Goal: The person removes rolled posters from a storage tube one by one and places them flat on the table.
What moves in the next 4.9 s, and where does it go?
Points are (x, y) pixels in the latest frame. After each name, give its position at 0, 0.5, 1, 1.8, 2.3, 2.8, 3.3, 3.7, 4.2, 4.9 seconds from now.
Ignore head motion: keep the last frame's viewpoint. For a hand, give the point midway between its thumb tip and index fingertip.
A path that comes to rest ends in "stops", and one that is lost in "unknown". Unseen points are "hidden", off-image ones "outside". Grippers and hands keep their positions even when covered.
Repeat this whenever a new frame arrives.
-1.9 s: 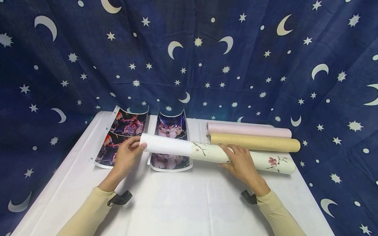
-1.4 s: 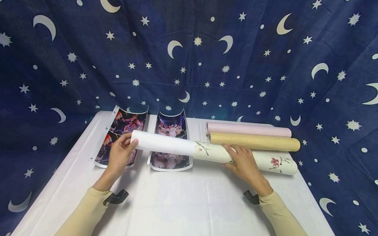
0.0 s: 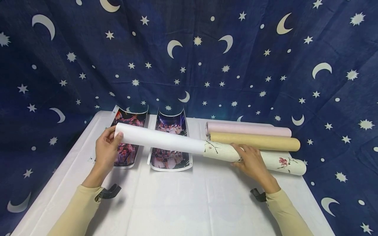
World Champions poster with white back: (161, 140) (160, 130) (162, 128) (168, 131) (175, 134) (190, 132) (192, 133) (192, 138) (194, 138) (188, 134)
cream floral storage tube: (255, 159) (257, 161) (257, 154) (254, 142) stops
left hand: (120, 129) (118, 121) (120, 120) (127, 122) (135, 123) (155, 119) (164, 118) (159, 116) (160, 116) (183, 136)
right hand: (234, 155) (234, 159) (236, 153) (235, 141) (237, 134) (220, 139) (216, 143) (213, 147) (212, 145) (205, 145)

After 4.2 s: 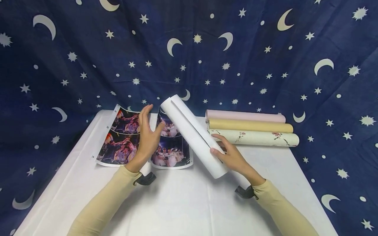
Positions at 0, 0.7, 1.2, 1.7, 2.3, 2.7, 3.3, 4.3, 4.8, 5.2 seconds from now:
World Champions poster with white back: (194, 136) (188, 132) (184, 133) (192, 131) (195, 136) (195, 137) (195, 141) (178, 117) (190, 119) (199, 123)
left hand: (160, 114) (183, 135) (182, 137) (170, 132) (171, 135) (167, 135) (167, 137) (157, 126) (165, 128) (148, 120)
right hand: (213, 143) (205, 143) (203, 148) (218, 139) (221, 139) (225, 138) (226, 138) (226, 141) (224, 138) (238, 139)

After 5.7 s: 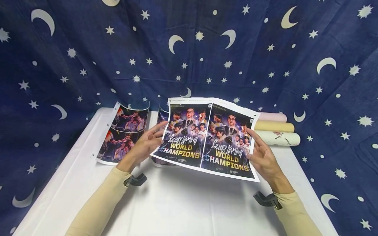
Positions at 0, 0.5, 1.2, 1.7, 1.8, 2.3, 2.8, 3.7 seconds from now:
World Champions poster with white back: (209, 136) (216, 140) (238, 154) (248, 168) (249, 170) (246, 168) (244, 163) (243, 162)
left hand: (166, 132) (173, 137) (196, 151) (211, 168) (212, 170) (212, 171) (211, 166) (208, 168)
right hand: (249, 143) (252, 146) (269, 154) (279, 166) (279, 169) (276, 168) (277, 167) (264, 152)

